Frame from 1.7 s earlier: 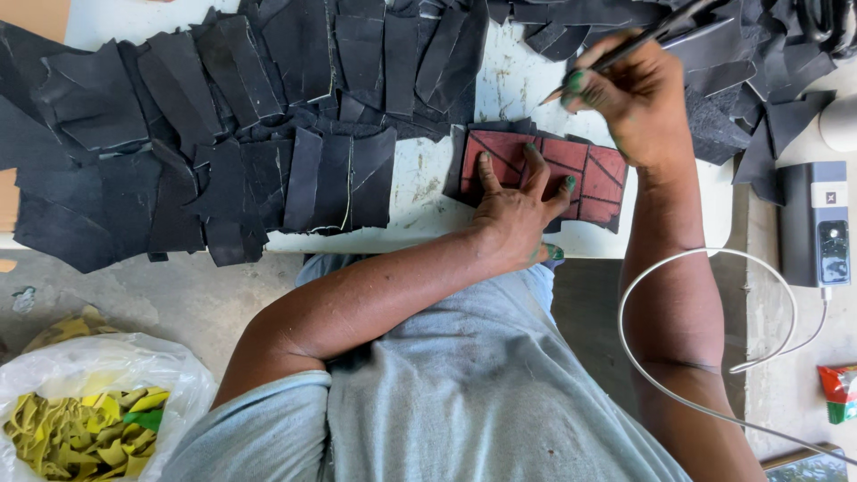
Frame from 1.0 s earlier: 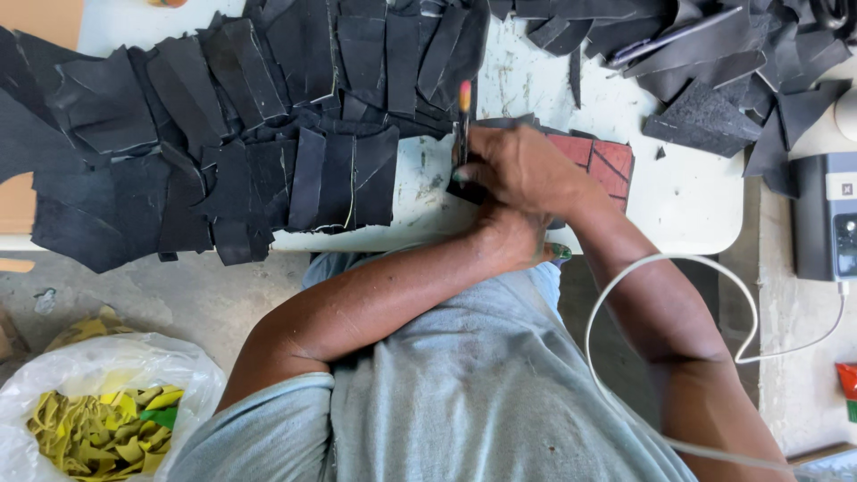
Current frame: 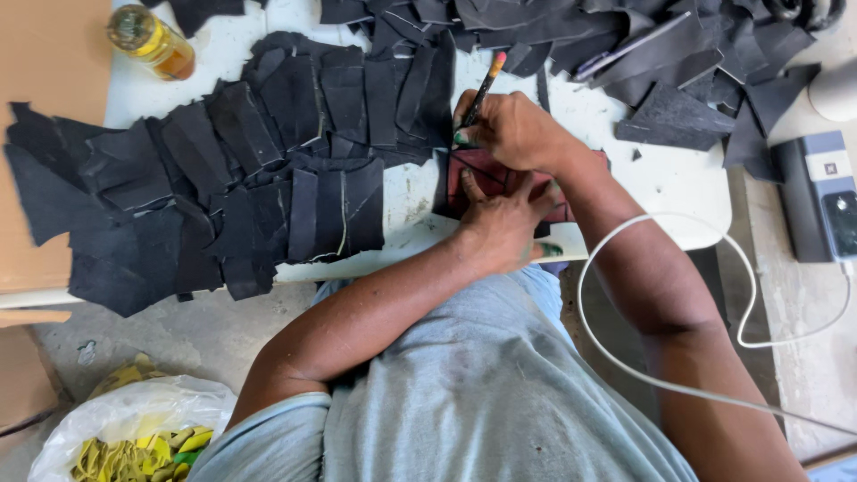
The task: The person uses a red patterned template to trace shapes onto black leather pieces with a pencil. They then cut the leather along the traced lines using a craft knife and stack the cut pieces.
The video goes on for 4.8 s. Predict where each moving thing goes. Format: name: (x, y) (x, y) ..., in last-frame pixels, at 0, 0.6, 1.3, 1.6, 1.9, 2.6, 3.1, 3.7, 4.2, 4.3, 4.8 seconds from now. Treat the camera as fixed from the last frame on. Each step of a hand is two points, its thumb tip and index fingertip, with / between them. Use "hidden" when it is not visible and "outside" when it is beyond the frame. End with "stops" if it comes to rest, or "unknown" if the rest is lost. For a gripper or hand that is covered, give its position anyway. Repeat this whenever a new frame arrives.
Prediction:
black pencil with red eraser: (475, 103) (581, 108) (585, 99) (649, 108) (655, 109) (452, 87) (469, 95) (531, 91) (597, 91) (649, 99) (613, 96)
left hand: (536, 251)/(547, 191) (538, 233)/(554, 177) (532, 211)/(550, 184) (546, 207)/(571, 168) (548, 209)/(576, 169) (552, 210)/(574, 168) (552, 210)/(573, 166) (552, 207)/(572, 158) (551, 206)/(571, 168) (548, 210)/(575, 166) (548, 205)/(582, 161)
right hand: (471, 134)/(464, 122) (568, 142)/(573, 132) (558, 137)/(559, 130) (617, 140)/(617, 138) (618, 141)/(619, 138) (457, 129)/(448, 118) (463, 130)/(462, 125) (528, 131)/(522, 122) (570, 130)/(571, 124) (616, 138)/(614, 133) (589, 135)/(592, 130)

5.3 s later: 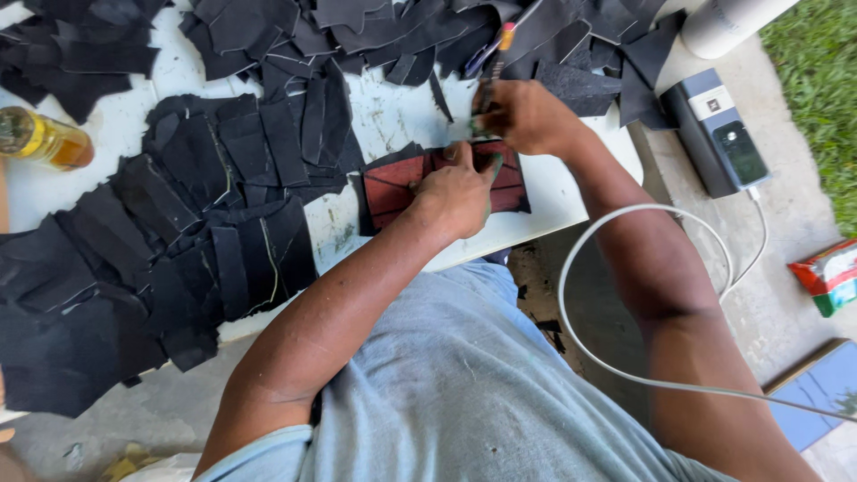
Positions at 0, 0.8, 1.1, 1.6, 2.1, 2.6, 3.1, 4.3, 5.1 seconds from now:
black pencil with red eraser: (490, 80) (564, 153) (561, 138) (558, 158) (561, 168) (550, 172) (558, 168) (533, 196) (500, 199)
right hand: (483, 126)/(482, 114) (540, 178)/(539, 171) (532, 159)/(534, 156) (536, 176)/(530, 169) (534, 193)/(534, 189) (533, 196)/(529, 188) (534, 196)/(530, 186) (524, 216)/(520, 216) (490, 223)/(490, 213)

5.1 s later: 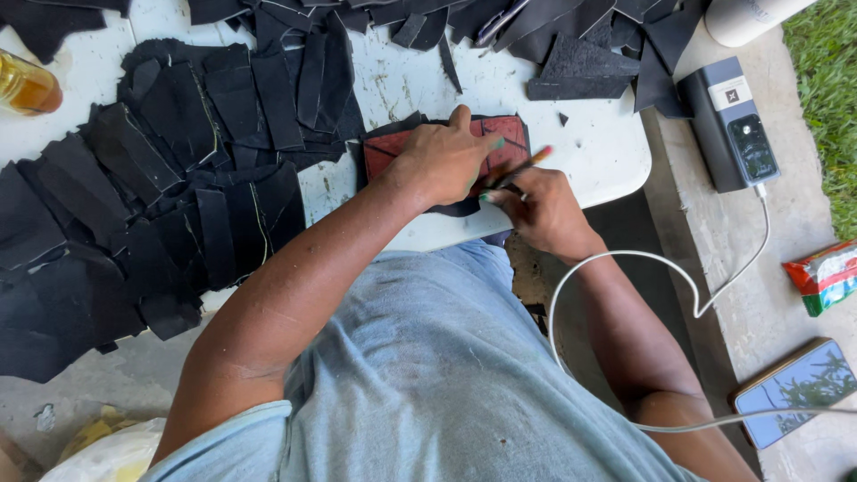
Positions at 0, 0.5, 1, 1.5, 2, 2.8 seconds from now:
black pencil with red eraser: (513, 174) (523, 178) (544, 175) (505, 189) (524, 190) (450, 208)
left hand: (462, 175)/(493, 136) (457, 172)/(485, 139) (451, 173)/(475, 139) (426, 176)/(466, 142) (413, 177)/(452, 154) (393, 175)/(451, 155)
right hand: (499, 199)/(501, 189) (485, 198)/(477, 190) (512, 197)/(506, 190) (482, 210)/(480, 200) (473, 203)/(468, 198) (412, 219)/(406, 207)

